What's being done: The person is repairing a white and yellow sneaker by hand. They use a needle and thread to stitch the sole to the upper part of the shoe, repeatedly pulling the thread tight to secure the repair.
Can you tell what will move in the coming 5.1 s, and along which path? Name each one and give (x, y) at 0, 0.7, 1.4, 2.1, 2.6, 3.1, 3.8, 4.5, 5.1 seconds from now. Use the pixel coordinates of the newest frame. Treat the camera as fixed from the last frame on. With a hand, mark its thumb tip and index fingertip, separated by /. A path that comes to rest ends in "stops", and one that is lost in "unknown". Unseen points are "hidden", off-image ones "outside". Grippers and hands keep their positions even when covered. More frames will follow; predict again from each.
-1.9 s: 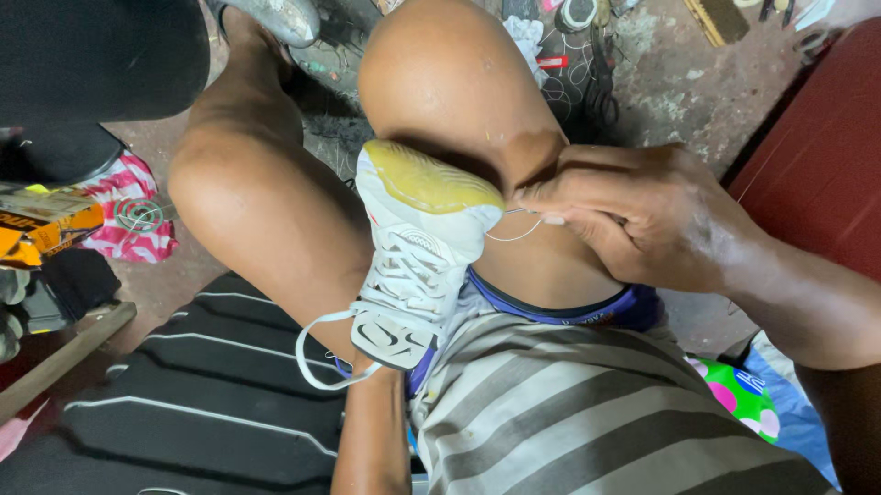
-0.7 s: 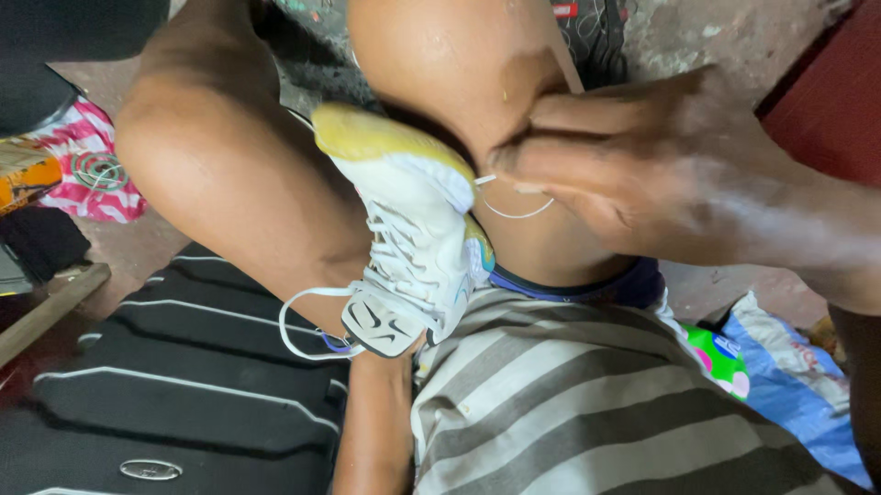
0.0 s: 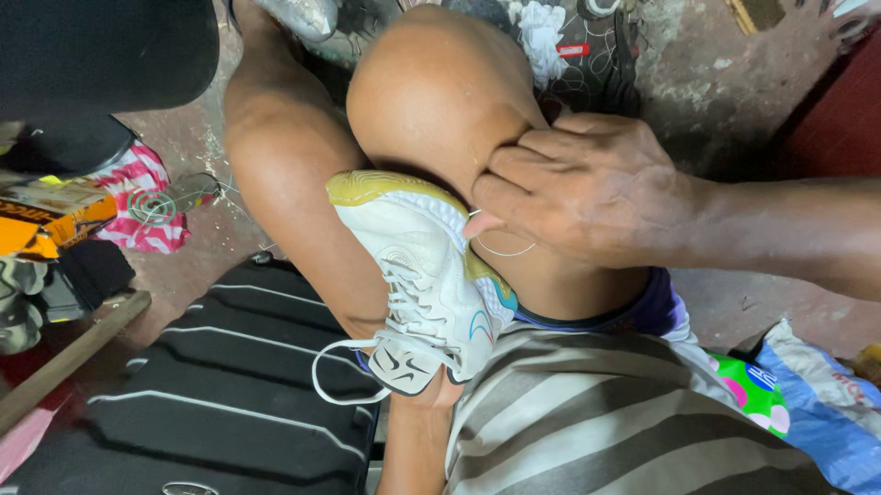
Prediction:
white and yellow sneaker: (424, 282) (439, 273) (427, 217) (472, 269) (459, 280) (401, 229) (401, 229) (447, 239) (446, 251)
stitching awl with yellow handle: (475, 213) (590, 166) (584, 165) (577, 211) (612, 241) (610, 150) (546, 232) (555, 187) (545, 191)
white stitching thread: (507, 253) (525, 244) (539, 236) (497, 231) (514, 241) (506, 214) (512, 241) (515, 178) (524, 167)
left hand: (412, 315)/(433, 282) (313, 374)/(298, 355) (500, 226)/(484, 218) (449, 252)/(437, 243) (457, 257)/(427, 185) (538, 266)/(449, 170) (535, 252)/(466, 166) (441, 345)/(409, 332) (412, 401)/(413, 425)
right hand: (480, 237)/(508, 193) (548, 205)/(632, 160) (536, 199)/(618, 164) (522, 258)/(511, 203) (568, 272)/(569, 257) (551, 155)/(558, 147) (561, 221)/(542, 186) (485, 248)/(491, 142) (481, 236)/(489, 150)

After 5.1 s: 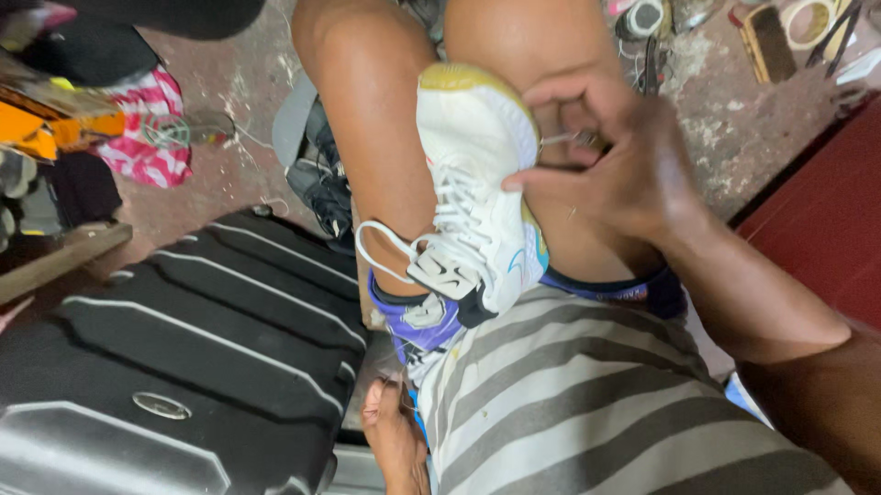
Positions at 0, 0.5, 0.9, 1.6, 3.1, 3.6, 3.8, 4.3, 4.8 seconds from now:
white and yellow sneaker: (476, 193) (474, 176) (473, 194) (454, 222) (513, 188) (528, 178) (526, 176) (528, 166) (505, 148)
stitching awl with yellow handle: (586, 139) (587, 127) (579, 150) (588, 162) hidden (547, 157) (543, 157) (533, 157) hidden
white stitching thread: (553, 140) (552, 123) (546, 148) (541, 170) (557, 133) (619, 96) stops
left hand: (391, 375)/(389, 399) (413, 336)/(422, 317) (453, 283)/(456, 275) (435, 286)/(425, 270) (528, 208)/(415, 81) (532, 184)/(433, 61) (534, 186)/(433, 62) (525, 182)/(441, 55) (522, 167)/(437, 55)
right hand: (515, 179)/(542, 92) (514, 171)/(541, 85) (506, 192)/(540, 91) (552, 180)/(572, 161) (625, 142)/(601, 123) (576, 172)/(550, 151) (578, 172)/(549, 150) (590, 201)/(547, 154) (587, 168)/(539, 136)

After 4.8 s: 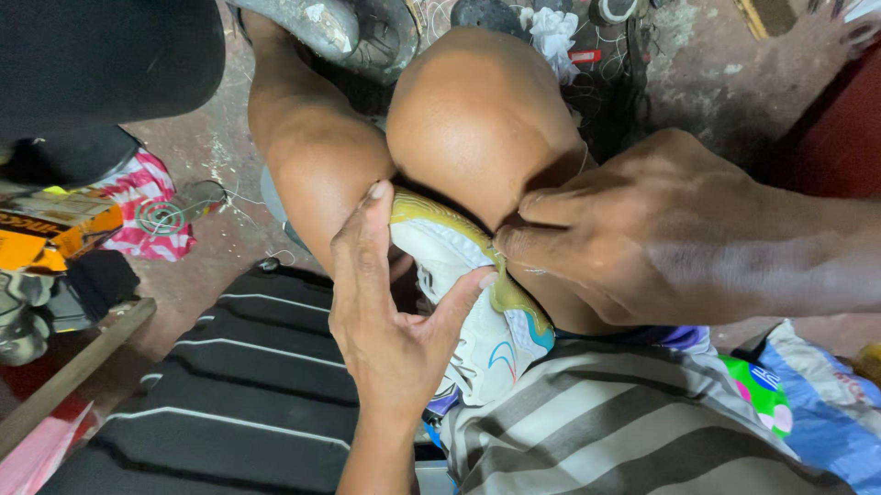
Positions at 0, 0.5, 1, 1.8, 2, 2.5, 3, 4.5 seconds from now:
white and yellow sneaker: (465, 286) (460, 315) (458, 359) (496, 298) (502, 294) (502, 305) (522, 283) (459, 282)
white stitching thread: (584, 154) hidden hidden (432, 369) (458, 349) (643, 335) (469, 359) (583, 157)
left hand: (493, 270)/(378, 184) (493, 268)/(381, 176) (334, 390)/(313, 367) (410, 386)/(380, 379) (442, 365)/(427, 365) (466, 418)/(452, 416) (452, 391)/(438, 394) (477, 296)/(474, 273)
right hand: (563, 266)/(505, 241) (515, 268)/(505, 244) (521, 402)/(503, 334) (488, 363)/(476, 346) (498, 362)/(486, 339) (500, 402)/(498, 329) (500, 332)/(517, 318) (480, 418)/(467, 399)

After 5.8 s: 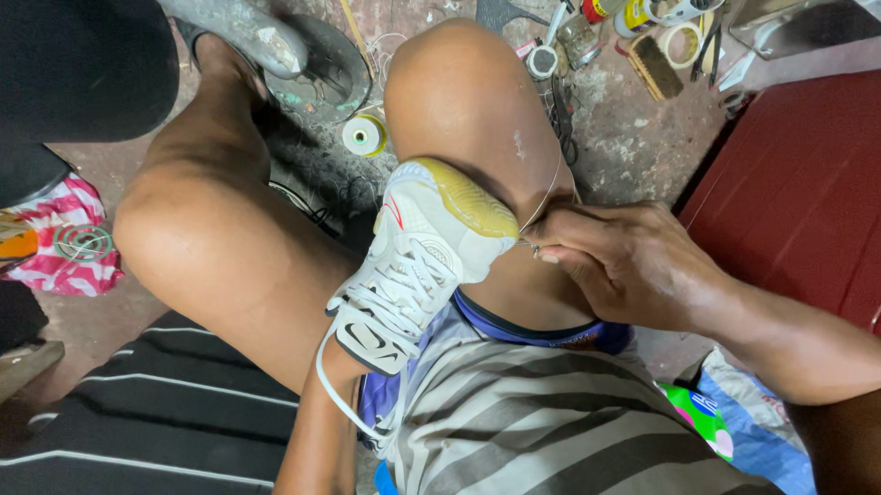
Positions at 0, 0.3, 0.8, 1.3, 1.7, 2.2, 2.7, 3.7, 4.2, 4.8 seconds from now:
white and yellow sneaker: (424, 261) (426, 264) (425, 251) (428, 269) (410, 286) (404, 294) (400, 306) (414, 297) (421, 284) (421, 284)
stitching awl with yellow handle: (534, 247) (530, 251) (528, 248) (507, 251) (491, 234) (472, 215) (507, 187) (567, 234) (536, 244) (504, 254)
white stitching thread: (548, 195) (548, 200) (552, 197) (532, 212) (513, 227) (484, 248) (499, 211) (482, 247) (481, 212) (462, 223)
left hand: (399, 297)/(401, 271) (401, 294)/(402, 265) (395, 295)/(396, 263) (392, 316)/(397, 283) (396, 332)/(404, 300) (388, 342)/(401, 305) (392, 423)/(394, 385) (446, 279)/(441, 203) (515, 277)/(429, 165) (507, 270)/(426, 144)
right hand: (551, 253)/(541, 240) (551, 258)/(544, 244) (552, 251)/(547, 252) (538, 249)/(543, 248) (471, 256)/(470, 236) (464, 250)/(521, 197) (520, 192)/(588, 149) (523, 264)/(523, 254) (565, 123)/(568, 114) (531, 239)/(515, 213)

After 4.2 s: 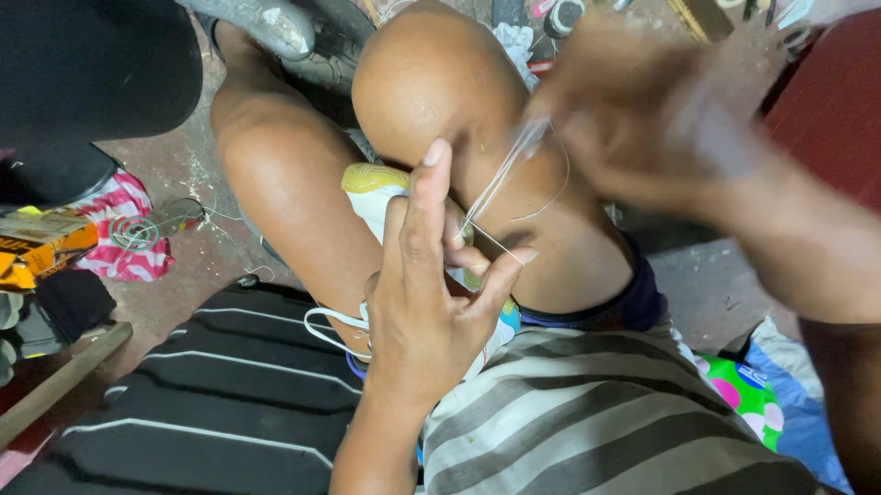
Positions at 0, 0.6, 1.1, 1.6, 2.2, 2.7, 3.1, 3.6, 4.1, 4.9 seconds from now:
white and yellow sneaker: (392, 227) (392, 227) (392, 227) (430, 270) (420, 285) (416, 297) (416, 276) (414, 290) stops
stitching awl with yellow handle: (550, 222) (519, 233) (532, 200) (530, 170) (511, 189) (492, 202) (485, 186) (485, 189) (479, 211) (515, 198)
white stitching thread: (493, 193) (473, 204) (500, 196) (513, 185) (495, 194) (477, 195) (473, 193) (467, 189) (473, 189) (465, 220)
left hand: (528, 256)/(431, 148) (517, 250)/(426, 128) (359, 383)/(352, 373) (428, 340)/(402, 338) (379, 366)/(384, 358) (414, 387)/(414, 395) (426, 399)/(429, 420) (446, 366)/(433, 347) (432, 339)/(441, 337) (419, 360)/(402, 336)
right hand: (581, 93)/(584, 83) (548, 217)/(531, 191) (505, 251)/(486, 165) (470, 215)/(478, 137) (458, 258)/(455, 162) (442, 255)/(431, 173) (445, 248)/(443, 158) (442, 242)/(441, 157) (449, 269)/(437, 152) (477, 223)/(497, 211)

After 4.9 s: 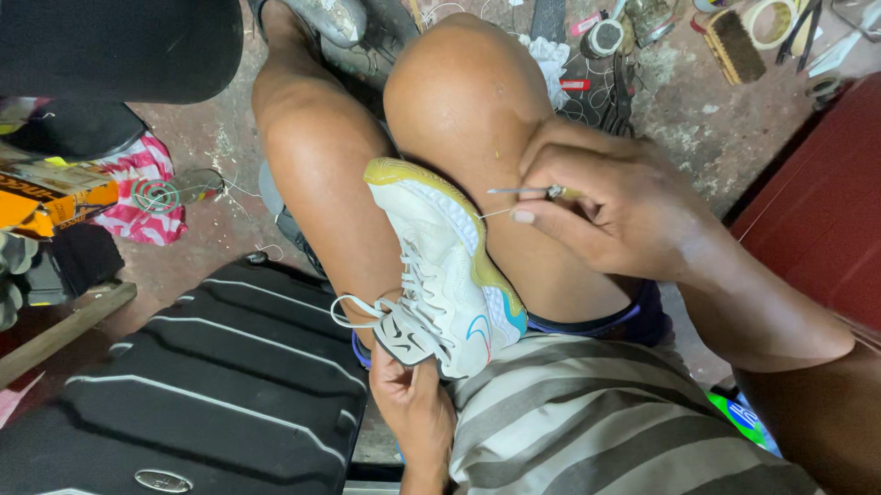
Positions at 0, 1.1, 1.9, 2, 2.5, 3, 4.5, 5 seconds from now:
white and yellow sneaker: (440, 272) (440, 267) (489, 246) (486, 242) (475, 240) (482, 243) (460, 239) (509, 224)
stitching awl with yellow handle: (557, 193) (506, 189) (548, 191) (539, 195) (526, 196) (525, 179) (565, 248) (565, 248)
white stitching thread: (498, 212) (529, 122) (583, 133) (583, 133) (583, 133) (583, 133) (569, 145) (458, 312)
left hand: (430, 348)/(415, 322) (396, 360)/(415, 365) (505, 225)/(411, 137) (504, 230)/(406, 141) (505, 233)/(397, 149) (498, 225)/(412, 140) (410, 334)/(394, 309) (439, 334)/(431, 334)
right hand: (516, 213)/(536, 204) (475, 196)/(487, 203) (550, 215)/(521, 195) (547, 220)/(515, 202) (552, 238)/(506, 202) (568, 217)/(522, 193) (446, 404)/(403, 310) (504, 292)/(479, 266)

